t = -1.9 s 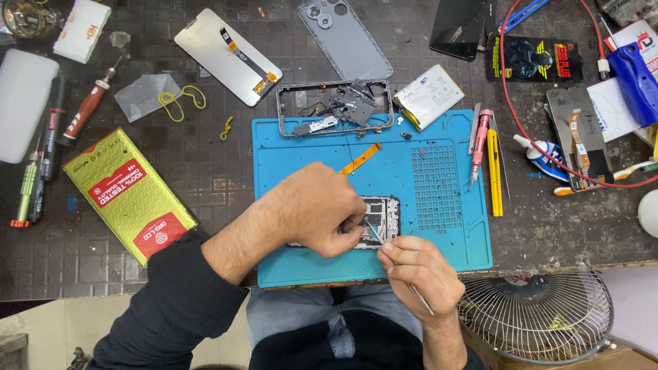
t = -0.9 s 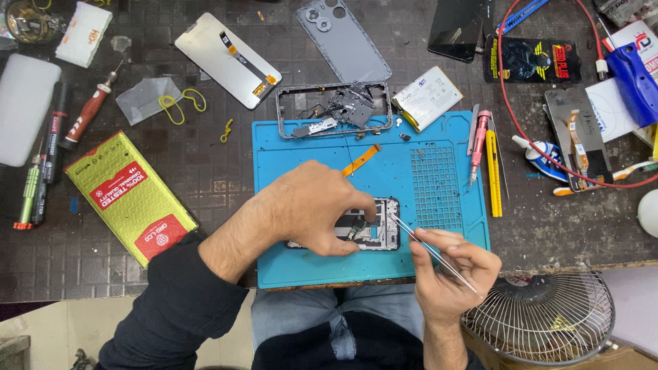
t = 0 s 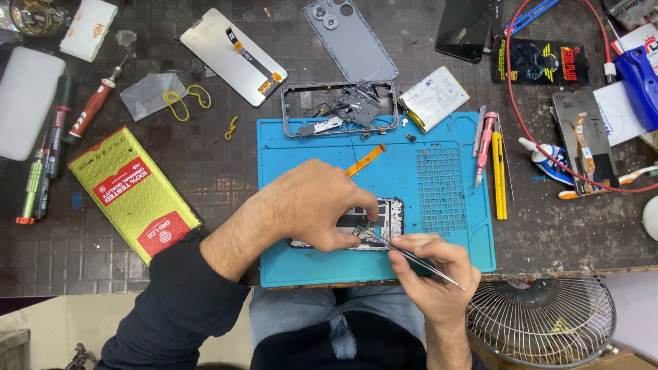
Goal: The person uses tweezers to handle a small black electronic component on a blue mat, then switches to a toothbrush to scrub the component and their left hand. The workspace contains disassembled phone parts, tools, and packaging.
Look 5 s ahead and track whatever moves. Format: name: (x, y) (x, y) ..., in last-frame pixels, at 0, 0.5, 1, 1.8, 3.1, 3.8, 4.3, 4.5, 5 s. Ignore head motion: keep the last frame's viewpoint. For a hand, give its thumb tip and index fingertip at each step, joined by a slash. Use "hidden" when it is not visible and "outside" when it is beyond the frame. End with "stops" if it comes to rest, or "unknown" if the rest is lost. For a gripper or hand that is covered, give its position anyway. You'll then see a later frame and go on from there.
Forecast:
metal tweezers: (416, 261) (416, 264) (415, 263) (416, 263) (417, 263) (419, 264) (427, 269) (430, 268) (439, 260)
small black circuit board: (362, 227) (362, 226) (362, 225) (363, 226) (363, 230) (359, 226) (357, 227) (358, 226) (369, 212)
left hand: (352, 244)/(367, 220) (353, 245)/(365, 221) (355, 243)/(367, 219) (355, 243)/(364, 220) (353, 250)/(367, 220) (352, 253)/(366, 219) (353, 248)/(362, 223) (356, 239)/(359, 225) (380, 226)/(380, 218)
right hand: (393, 253)/(419, 247) (391, 251)/(415, 252) (391, 251)/(416, 254) (392, 252)/(413, 256) (397, 254)/(418, 258) (400, 255)/(422, 257) (401, 254)/(424, 258) (406, 252)/(431, 258) (419, 247)/(447, 250)

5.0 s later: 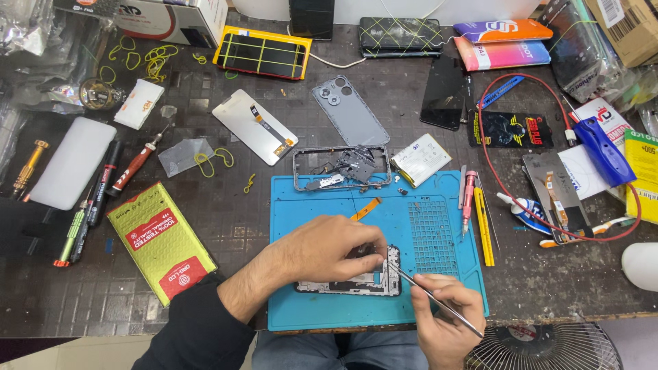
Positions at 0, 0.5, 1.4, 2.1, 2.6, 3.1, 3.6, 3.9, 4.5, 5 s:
metal tweezers: (435, 300) (438, 299) (438, 296) (437, 300) (459, 297) (440, 296) (439, 298) (438, 299) (434, 309) (445, 297)
small black circuit board: (367, 252) (373, 248) (377, 252) (378, 251) (379, 243) (381, 250) (381, 252) (382, 253) (381, 255) (382, 248)
left hand: (377, 264)/(378, 258) (379, 255)/(390, 251) (377, 256)/(388, 254) (378, 256)/(389, 254) (378, 251)/(388, 244) (379, 259)/(386, 248) (379, 261)/(386, 250) (379, 263)/(387, 252) (377, 267)/(387, 254) (377, 257)/(389, 247)
right hand: (415, 288)/(441, 290) (420, 288)/(447, 288) (420, 288)/(449, 286) (417, 286)/(445, 286) (448, 292)/(458, 283) (429, 294)/(444, 284) (425, 295)/(441, 285) (421, 297)/(437, 288) (413, 305)/(427, 294) (434, 295)/(445, 283)

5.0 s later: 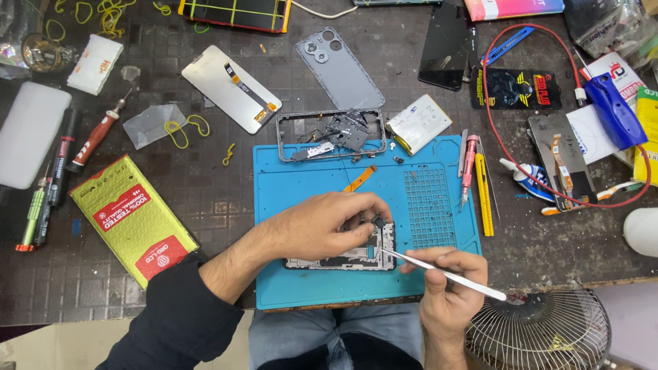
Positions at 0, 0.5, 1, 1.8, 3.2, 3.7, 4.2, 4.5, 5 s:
metal tweezers: (443, 273) (451, 272) (453, 270) (436, 264) (467, 272) (528, 217) (539, 241) (545, 255) (554, 275)
silver and black phone midframe: (340, 249) (340, 249) (340, 249) (340, 249) (340, 249) (340, 249) (340, 249) (342, 249) (504, 246)
small black circuit board: (377, 222) (369, 231) (375, 238) (373, 241) (369, 177) (358, 185) (335, 172) (332, 171) (334, 183)
left hand: (372, 232)/(385, 221) (359, 234)/(395, 230) (363, 238)/(380, 230) (363, 241)/(370, 236) (358, 183)/(372, 146) (352, 189)/(372, 175) (336, 181)/(338, 171) (334, 174)/(332, 166) (333, 183)/(334, 179)
right hand: (432, 272)/(443, 258) (437, 266)/(451, 255) (435, 262)/(461, 257) (416, 257)/(439, 251) (451, 263)/(477, 264) (521, 212)/(522, 202) (369, 276)/(380, 216) (363, 280)/(371, 223) (493, 286)/(535, 260)

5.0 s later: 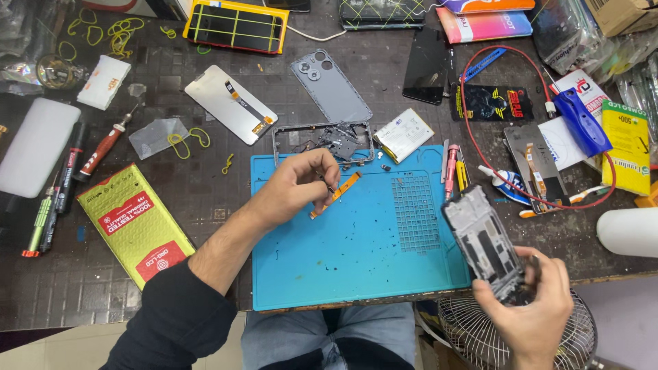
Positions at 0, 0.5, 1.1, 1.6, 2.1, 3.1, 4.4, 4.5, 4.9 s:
metal tweezers: (535, 269) (569, 267) (448, 236) (414, 253) (413, 253) (406, 267) (400, 284) (399, 286) (416, 272)
silver and black phone midframe: (487, 245) (512, 243) (506, 240) stops
small black circuit board: (328, 188) (353, 214) (349, 241) stops
left hand: (327, 188)/(328, 184) (349, 219)/(355, 212) (352, 257)/(361, 247) (351, 255)/(357, 245) (351, 255)/(358, 244) (351, 254)/(357, 249) stops
right hand: (480, 283)/(517, 256) (512, 271)/(562, 269) (422, 238)/(431, 226) (392, 256)/(404, 245) (390, 255)/(401, 247) (375, 265)/(381, 261) (375, 276)/(374, 270) (374, 276)/(373, 271) (379, 266)/(384, 261)

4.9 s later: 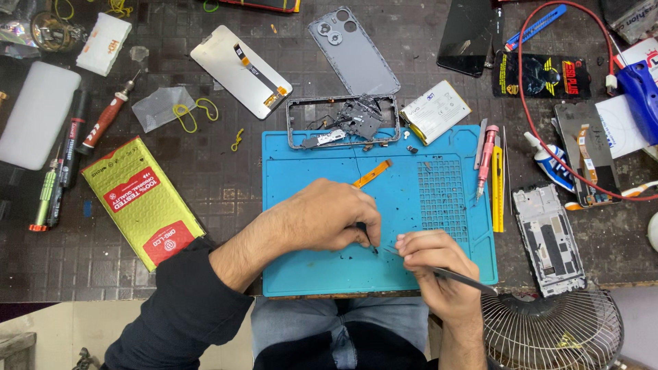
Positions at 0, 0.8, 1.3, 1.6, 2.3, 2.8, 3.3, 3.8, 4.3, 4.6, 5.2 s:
metal tweezers: (440, 271) (420, 263) (412, 288) (400, 299) (457, 268) (448, 261) (435, 261) (427, 262) (421, 260) (415, 252) (419, 250)
left hand: (363, 247)/(369, 243) (363, 245)/(369, 243) (365, 245)/(371, 242) (362, 243)/(368, 242) (364, 246)/(371, 241) (366, 247)/(374, 240) (368, 242)/(375, 224) stops
right hand: (397, 261)/(404, 257) (389, 262)/(392, 255) (381, 273)/(383, 264) (379, 277)/(380, 268) (411, 258)/(428, 251) (407, 256)/(420, 246) (400, 254)/(411, 245) (393, 254)/(402, 246) (389, 253)/(395, 244) (386, 250)/(387, 237) (387, 247)/(388, 237)

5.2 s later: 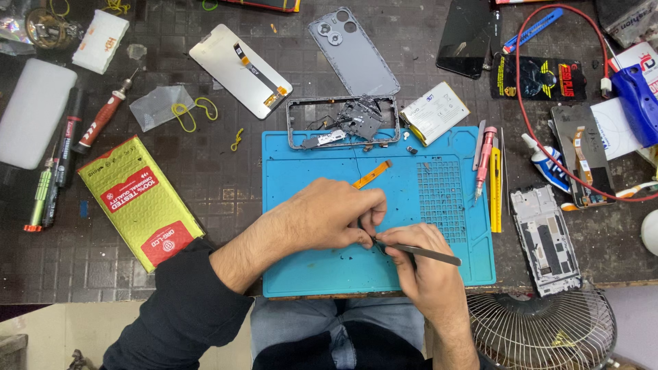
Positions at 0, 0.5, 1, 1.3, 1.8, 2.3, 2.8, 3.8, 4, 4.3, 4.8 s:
metal tweezers: (415, 251) (452, 254) (469, 249) (456, 254) (468, 251) (468, 254) (481, 272) (478, 242) (473, 241) (472, 244) (468, 260)
small black circuit board: (375, 241) (379, 244) (382, 241) (395, 240) (401, 253) (408, 247) (402, 228) (403, 232) stops
left hand: (371, 243)/(371, 219) (370, 248)/(377, 225) (373, 228)/(391, 224) (385, 229)/(397, 223) (387, 234)/(400, 226) (395, 254)/(410, 241) (400, 231)/(406, 224) (398, 238)/(396, 229) stops
right hand: (384, 248)/(385, 238) (414, 246)/(421, 238) (431, 247)/(435, 239) (428, 266)/(434, 267) (420, 247)/(445, 263) (423, 249)/(445, 259) (457, 265)/(460, 241) (444, 238)/(456, 233) (442, 238)/(453, 233) (438, 239)/(452, 234) (428, 250)/(447, 242)

